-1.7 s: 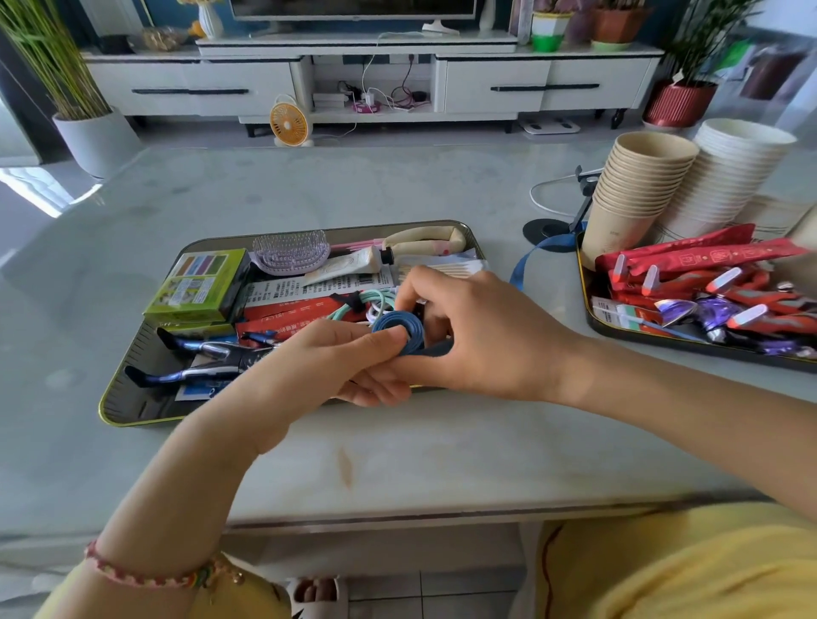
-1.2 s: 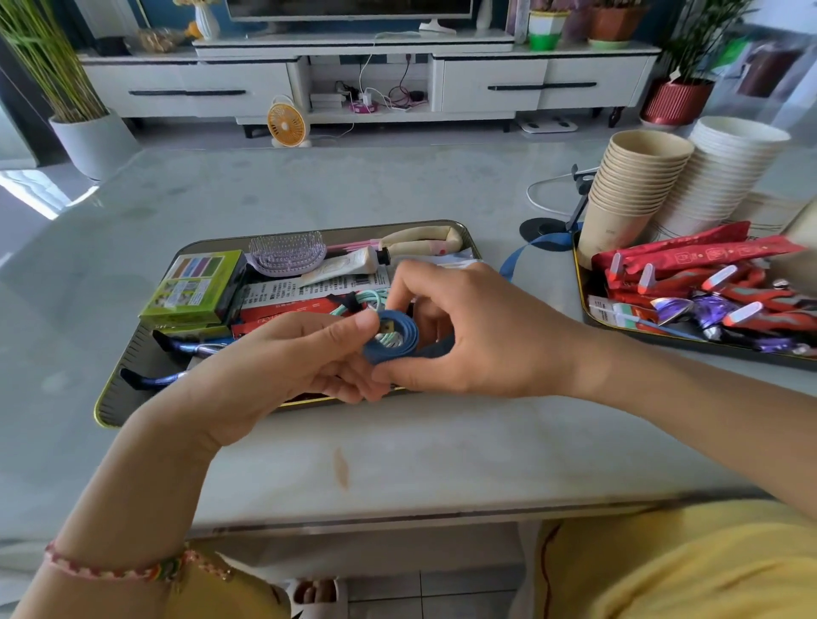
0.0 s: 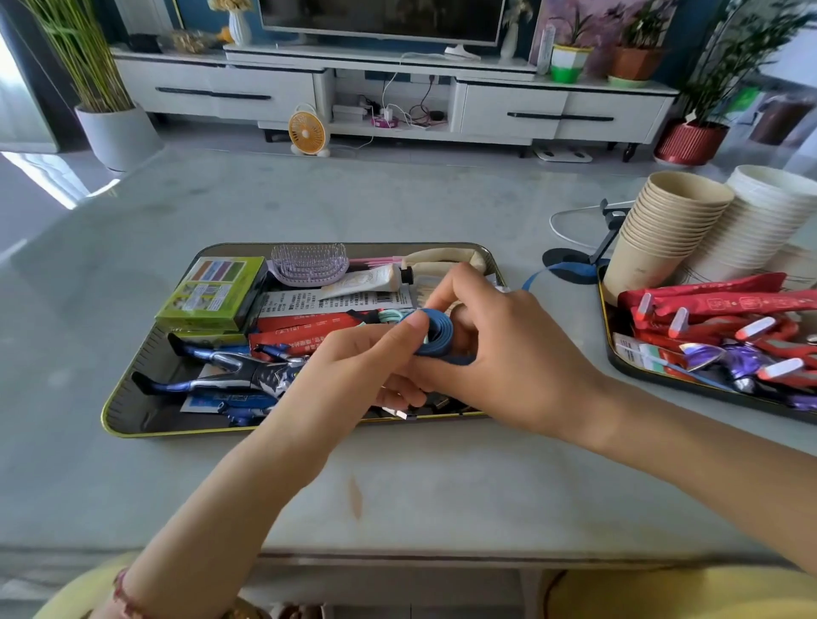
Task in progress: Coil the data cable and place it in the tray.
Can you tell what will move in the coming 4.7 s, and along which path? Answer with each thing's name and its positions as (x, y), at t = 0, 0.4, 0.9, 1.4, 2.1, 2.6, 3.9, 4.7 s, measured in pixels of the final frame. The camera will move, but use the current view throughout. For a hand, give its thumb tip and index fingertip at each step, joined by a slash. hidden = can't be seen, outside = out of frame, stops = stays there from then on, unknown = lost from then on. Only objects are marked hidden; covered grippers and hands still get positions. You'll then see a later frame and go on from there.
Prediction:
blue strap roll: (433, 332) (421, 367) (439, 338) (423, 352) (419, 336) (439, 320) (417, 361) (445, 346)
left hand: (430, 317)/(450, 362) (435, 358)/(420, 415) (432, 328)/(449, 371) (411, 319)/(439, 367) (436, 326)/(423, 372) (433, 300)/(428, 368) (413, 350)/(402, 411) (441, 350)/(444, 382)
right hand: (391, 360)/(432, 319) (401, 412)/(390, 362) (399, 367)/(448, 330) (406, 397)/(410, 345) (395, 385)/(384, 329) (402, 361)/(440, 303) (412, 409)/(374, 342) (416, 410)/(402, 345)

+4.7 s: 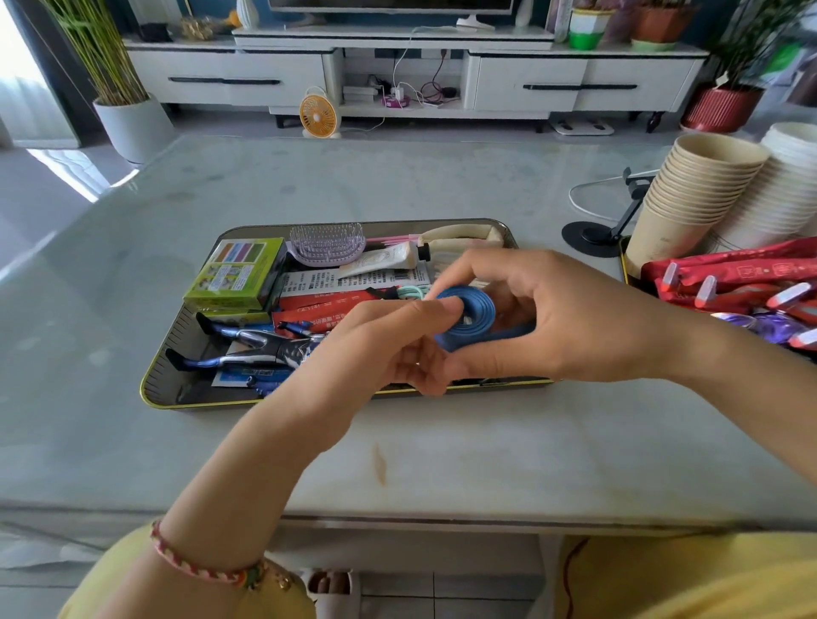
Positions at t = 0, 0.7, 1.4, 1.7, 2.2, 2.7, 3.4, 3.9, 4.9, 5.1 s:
blue strap roll: (466, 314) (443, 326) (442, 343) (472, 310) (432, 341) (457, 350) (468, 315) (473, 327) (476, 333) (456, 361)
left hand: (462, 317)/(465, 351) (435, 320)/(437, 359) (451, 337)/(458, 374) (469, 290)/(461, 336) (448, 322)/(462, 340) (489, 360)/(481, 379) (461, 307)/(483, 343) (461, 306)/(479, 356) (476, 315)/(488, 353) (472, 382)/(470, 398)
right hand: (439, 375)/(424, 314) (432, 368)/(409, 312) (423, 399)/(412, 335) (431, 345)/(479, 301) (423, 386)/(403, 327) (427, 396)/(448, 337) (434, 348)/(467, 299) (448, 385)/(442, 322) (427, 379)/(465, 322) (432, 420)/(411, 343)

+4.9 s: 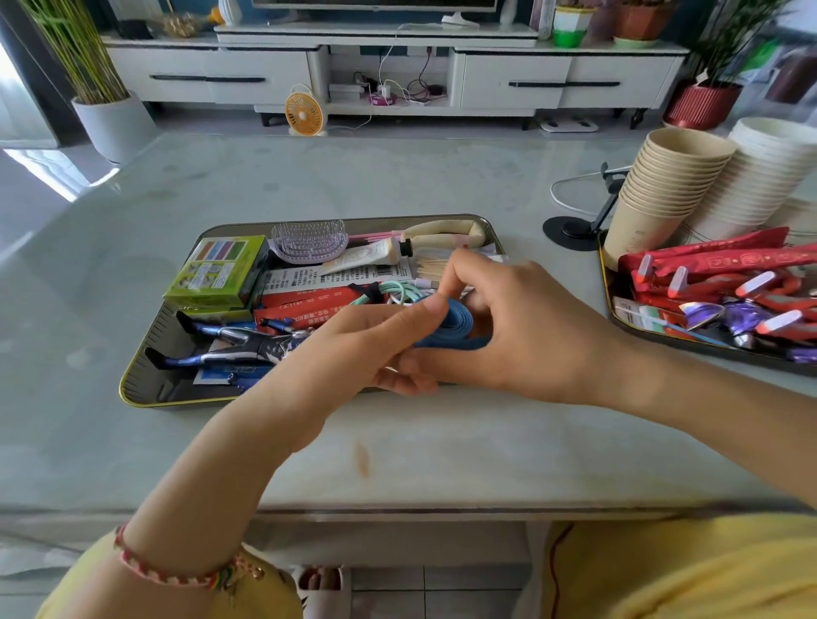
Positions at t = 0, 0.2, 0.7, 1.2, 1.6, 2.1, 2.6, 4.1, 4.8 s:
blue strap roll: (449, 323) (430, 350) (449, 330) (434, 326) (426, 316) (434, 312) (372, 303) (171, 382) (171, 382)
left hand: (449, 305)/(464, 343) (445, 371)/(444, 386) (442, 314)/(456, 350) (428, 319)/(443, 356) (445, 314)/(438, 340) (391, 271)/(408, 317) (245, 274)/(268, 281) (159, 300)/(190, 281) (449, 259)/(484, 256)
right hand: (402, 368)/(441, 313) (407, 407)/(387, 333) (416, 387)/(439, 320) (406, 380)/(414, 268) (409, 363)/(418, 270) (416, 342)/(413, 280) (361, 329)/(349, 284) (190, 344)/(170, 340) (563, 216)/(552, 197)

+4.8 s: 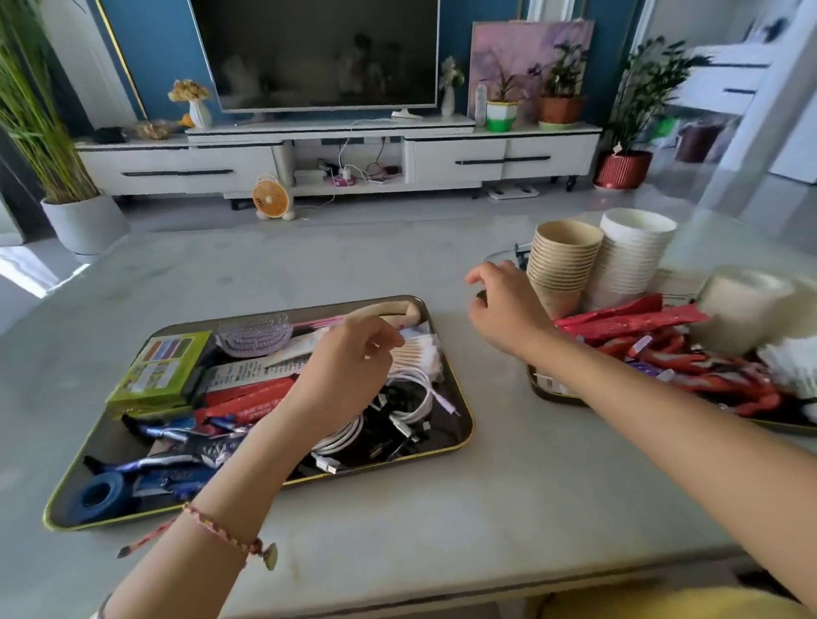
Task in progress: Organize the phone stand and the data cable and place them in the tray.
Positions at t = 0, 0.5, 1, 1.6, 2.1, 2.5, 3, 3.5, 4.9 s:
black folding phone stand: (521, 258) (519, 271) (499, 277) (319, 279) (314, 278) (327, 296) (302, 323) (275, 353) (340, 367)
left hand: (375, 346)/(404, 341) (354, 344)/(382, 342) (344, 350)/(370, 346) (274, 284)/(316, 295) (273, 305)/(295, 296) (275, 309)/(310, 309) (280, 325)/(301, 309) (273, 314)/(312, 319) (320, 319)/(347, 330)
right hand: (479, 296)/(470, 279) (496, 281)/(506, 256) (505, 263)/(492, 243) (338, 241)/(328, 241) (301, 216)/(297, 227) (330, 215)/(313, 237) (256, 283)/(256, 317) (246, 326)/(268, 359) (314, 307)/(319, 323)

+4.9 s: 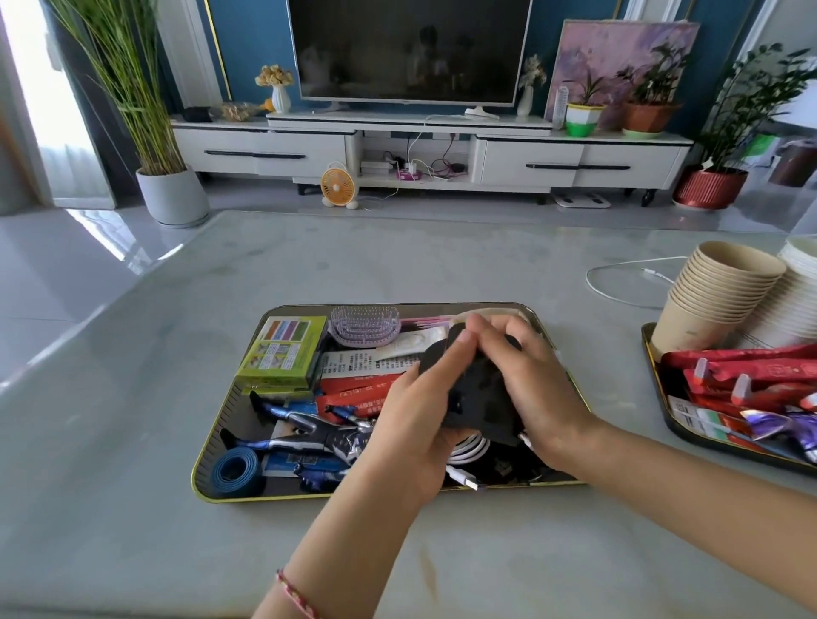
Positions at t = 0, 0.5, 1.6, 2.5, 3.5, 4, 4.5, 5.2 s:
black folding phone stand: (475, 380) (410, 352) (343, 351) stops
white data cable: (619, 278) (619, 278) (619, 278) (641, 268) (593, 271) (549, 378) (486, 354) (437, 356)
left hand: (483, 331)/(494, 344) (367, 311)/(385, 322) (387, 326)/(407, 313) (624, 308)/(612, 304) (518, 276)/(553, 308) (452, 277)/(487, 288) (482, 321)/(502, 345) (388, 296)/(398, 304)
right hand: (463, 315)/(458, 331) (395, 317)/(397, 341) (444, 310)/(443, 322) (606, 288)/(607, 293) (583, 227)/(551, 236) (542, 395)/(522, 417) (525, 310)/(517, 332) (481, 393)/(447, 356)

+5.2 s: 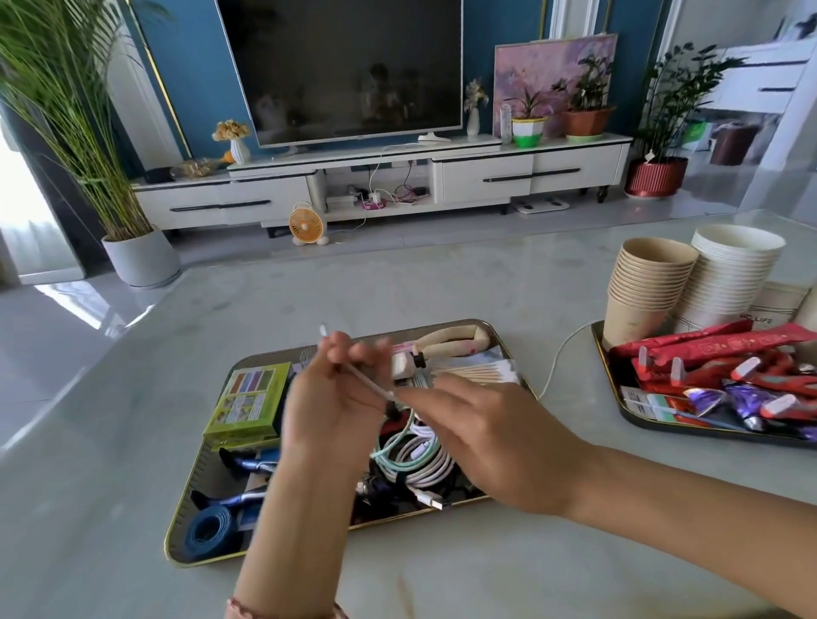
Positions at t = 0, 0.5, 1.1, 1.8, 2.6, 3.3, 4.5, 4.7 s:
white data cable: (383, 387) (432, 389) (395, 370) (357, 345) (361, 372) (334, 355) (357, 372) (337, 365)
left hand: (337, 336)/(342, 343) (440, 362)/(449, 373) (359, 341)/(388, 343) (321, 319)/(327, 335) (352, 344)/(390, 358) (321, 324)/(323, 321) (323, 345)/(340, 351) (319, 336)/(315, 337)
right hand: (428, 416)/(394, 385) (439, 350)/(473, 365) (390, 406)/(359, 384) (433, 402)/(426, 429) (370, 329)/(383, 340) (388, 400)/(393, 430) (427, 455)/(385, 426) (366, 417)/(383, 441)

